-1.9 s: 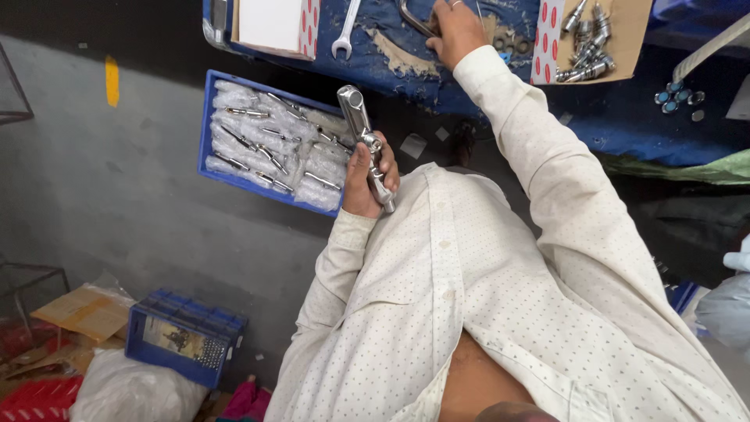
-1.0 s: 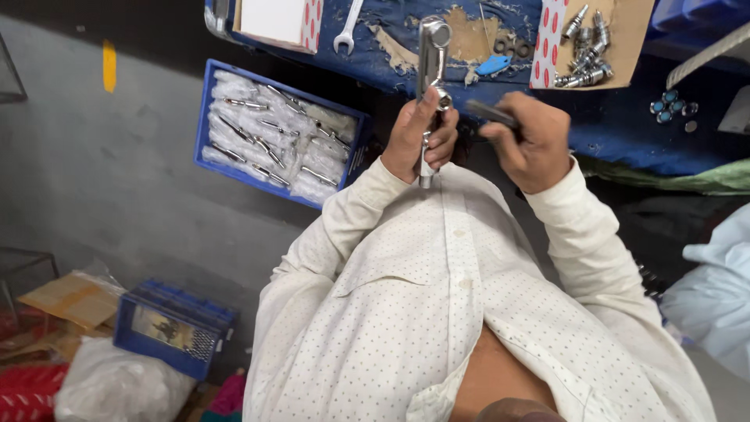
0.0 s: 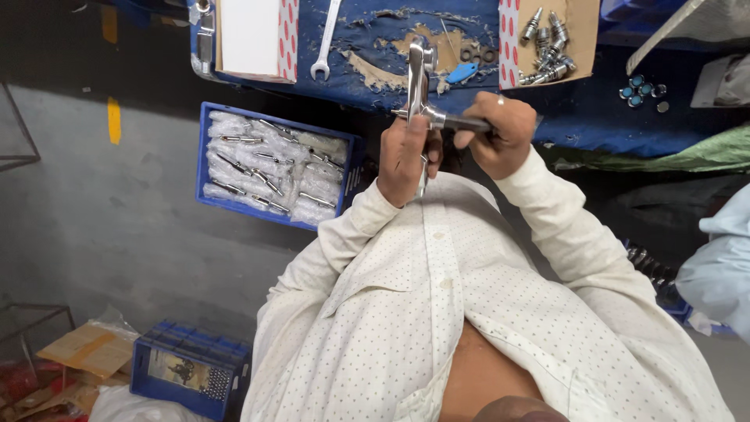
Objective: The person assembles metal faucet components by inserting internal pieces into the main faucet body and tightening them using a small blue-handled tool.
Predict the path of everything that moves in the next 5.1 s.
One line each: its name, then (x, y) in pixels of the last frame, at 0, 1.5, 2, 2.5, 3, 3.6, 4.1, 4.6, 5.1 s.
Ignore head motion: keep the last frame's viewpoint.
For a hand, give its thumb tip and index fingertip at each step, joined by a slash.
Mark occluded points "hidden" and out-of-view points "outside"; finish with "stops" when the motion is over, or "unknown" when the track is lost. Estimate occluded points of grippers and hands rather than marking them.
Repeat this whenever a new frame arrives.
chrome faucet body: (418, 108) (414, 128) (418, 129) (370, 116) (357, 125) (326, 126) (326, 111) (318, 90) (342, 107)
L-shaped metal hex key: (475, 123) (446, 123) (461, 128) (430, 117) (367, 139) (403, 189) (390, 110) (404, 101) (451, 124)
left hand: (417, 120)/(437, 132) (404, 112)/(427, 148) (423, 119)/(429, 152) (416, 122)/(401, 125) (356, 153)/(339, 134) (357, 167)/(358, 135) (378, 119)/(360, 111) (361, 113)/(356, 113) (355, 110)/(353, 118)
right hand: (444, 133)/(464, 122) (461, 131)/(466, 130) (447, 142)/(472, 129) (436, 124)/(434, 118) (386, 163)/(387, 151) (430, 221)/(388, 211) (420, 123)/(395, 156) (423, 104)/(406, 154) (458, 135)/(438, 148)

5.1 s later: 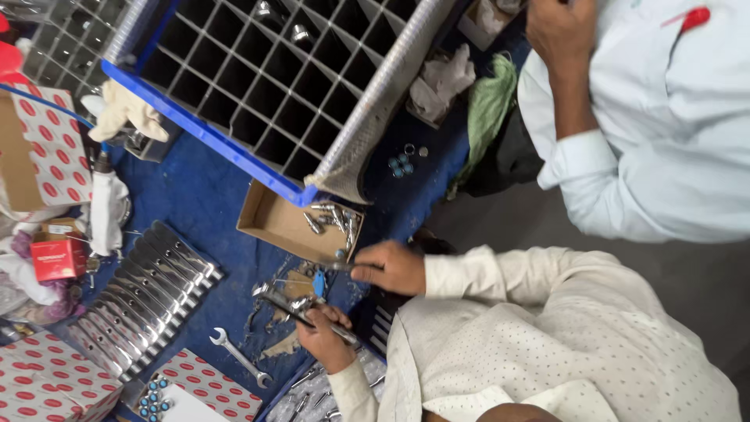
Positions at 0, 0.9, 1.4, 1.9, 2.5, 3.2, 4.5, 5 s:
chrome faucet body: (305, 314) (320, 255) (328, 237) (369, 209) (377, 208) (329, 242) hidden hidden
L-shaped metal hex key: (349, 266) (365, 206) (368, 188) (396, 181) (406, 182) (279, 162) (308, 160) (308, 160)
chrome faucet body: (191, 250) (191, 250) (191, 250) (191, 250) (191, 250) (191, 250) (191, 250) (190, 163)
left hand: (310, 308)/(318, 307) (325, 260)/(354, 263) (348, 233)/(347, 237) (391, 207)/(384, 208) (387, 209)/(378, 203) (350, 246)/(338, 249) (330, 166)/(311, 155) unknown
right hand: (354, 274)/(365, 276) (342, 264)/(339, 245) (359, 196)/(374, 188) (384, 186)/(394, 187) (398, 191)/(410, 205) (301, 189)/(292, 170) outside outside

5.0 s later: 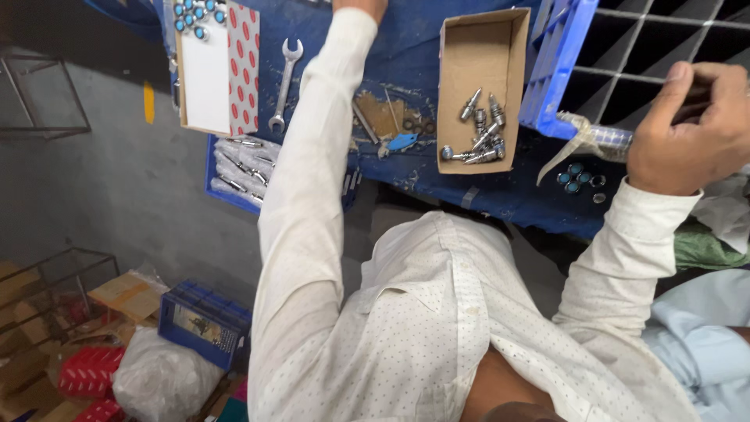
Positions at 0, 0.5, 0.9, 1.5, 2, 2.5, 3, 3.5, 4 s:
chrome faucet body: outside outside (327, 33) (326, 243) (291, 263) (316, 250) (326, 249) stops
small blue-handled screwdriver: (400, 138) (400, 138) (400, 138) (409, 158) (416, 173) (356, 286) (344, 283) (348, 286) (355, 285)
right hand: (682, 84)/(678, 89) (649, 62)/(648, 67) (655, 105)/(650, 110) (432, 127)/(437, 112) (433, 142)/(432, 148) (373, 258)/(365, 244) (365, 265)/(358, 234) (371, 270)/(358, 245) (370, 255)/(356, 238)

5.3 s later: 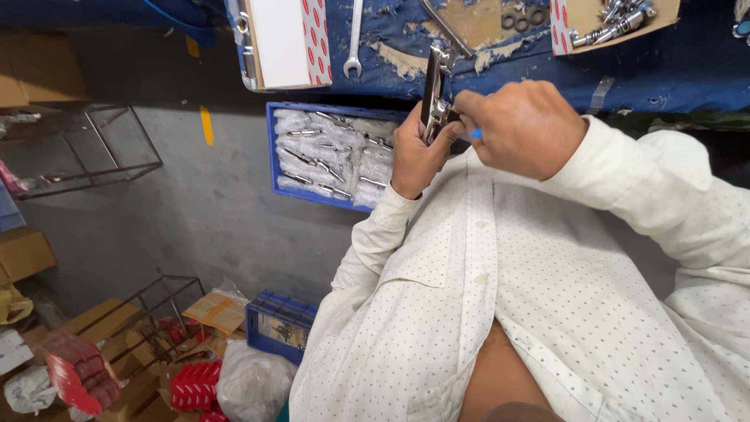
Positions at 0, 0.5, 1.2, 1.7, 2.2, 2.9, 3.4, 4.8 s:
chrome faucet body: (435, 108) (418, 105) (421, 107) (436, 112) (424, 107) (421, 105) (415, 110) (429, 122)
small blue-handled screwdriver: (470, 128) (494, 121) (472, 146) (480, 108) (494, 115) (478, 130) (465, 143) (507, 136)
left hand: (460, 122)/(450, 117) (445, 118)/(437, 117) (447, 119)/(442, 116) (466, 130)/(454, 112) (450, 121)/(439, 124) (446, 117)/(438, 123) (440, 111)/(434, 121) (463, 140)/(450, 129)
right hand: (464, 127)/(469, 113) (474, 120)/(468, 109) (479, 145)/(453, 117) (477, 114)/(471, 102) (472, 119)/(461, 106) (463, 129)/(458, 118) (469, 128)/(450, 105) (480, 148)/(475, 149)

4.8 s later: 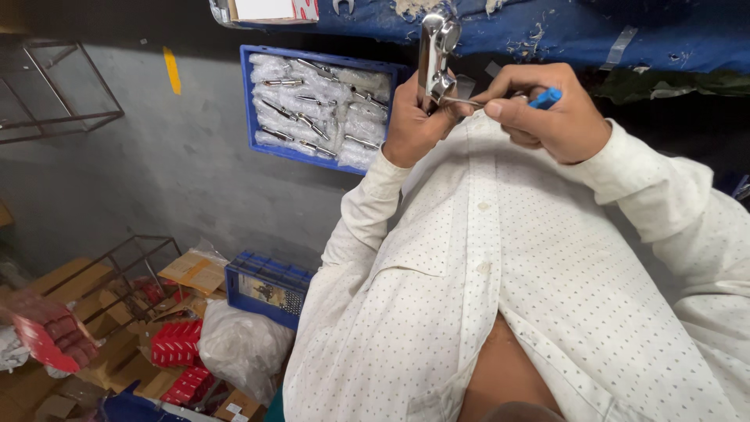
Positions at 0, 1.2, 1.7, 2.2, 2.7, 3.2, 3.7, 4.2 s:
chrome faucet body: (435, 82) (427, 73) (429, 66) (429, 61) (429, 61) (433, 54) (425, 60) (429, 70)
small blue-handled screwdriver: (521, 102) (502, 120) (497, 105) (484, 111) (479, 117) (483, 99) (483, 116) (488, 112)
left hand: (472, 105)/(457, 91) (462, 92)/(449, 84) (457, 83)/(449, 75) (457, 78)/(447, 73) (458, 78)/(451, 76) (464, 70)/(449, 71) (461, 80)/(447, 76) (458, 88)/(450, 94)
right hand: (491, 113)/(484, 115) (492, 97)/(479, 75) (492, 93)/(483, 76) (491, 103)/(478, 71) (497, 109)/(478, 75) (491, 94)/(482, 80) (492, 94)/(480, 73) (486, 107)/(474, 87)

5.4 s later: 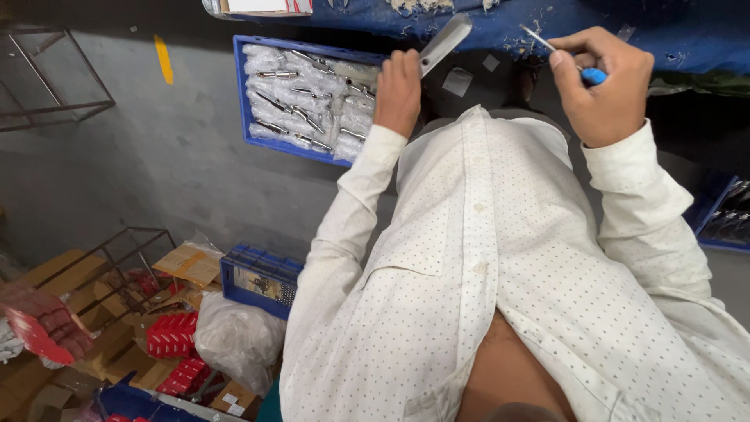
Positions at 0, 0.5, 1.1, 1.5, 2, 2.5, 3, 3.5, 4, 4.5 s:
chrome faucet body: (427, 60) (432, 76) (408, 85) (410, 99) (416, 105) (411, 87) (412, 97) (417, 103) (412, 88) (413, 91)
small blue-handled screwdriver: (573, 66) (562, 66) (510, 120) (475, 140) (474, 153) (470, 136) (470, 149) (483, 150) (460, 145) (472, 146)
left hand: (416, 69)/(414, 51) (429, 84)/(427, 71) (427, 106)/(426, 76) (447, 100)/(414, 73) (454, 107)/(416, 76) (440, 98)/(418, 66) (449, 100)/(412, 73) (456, 103)/(415, 76) (442, 95)/(412, 67) (446, 98)/(419, 69)
right hand: (562, 55)/(554, 46) (546, 62)/(543, 57) (486, 109)/(482, 91) (464, 130)/(452, 107) (466, 144)/(460, 116) (464, 127)/(449, 91) (472, 141)/(459, 107) (479, 143)/(468, 112) (469, 138)/(452, 92) (475, 136)/(461, 99)

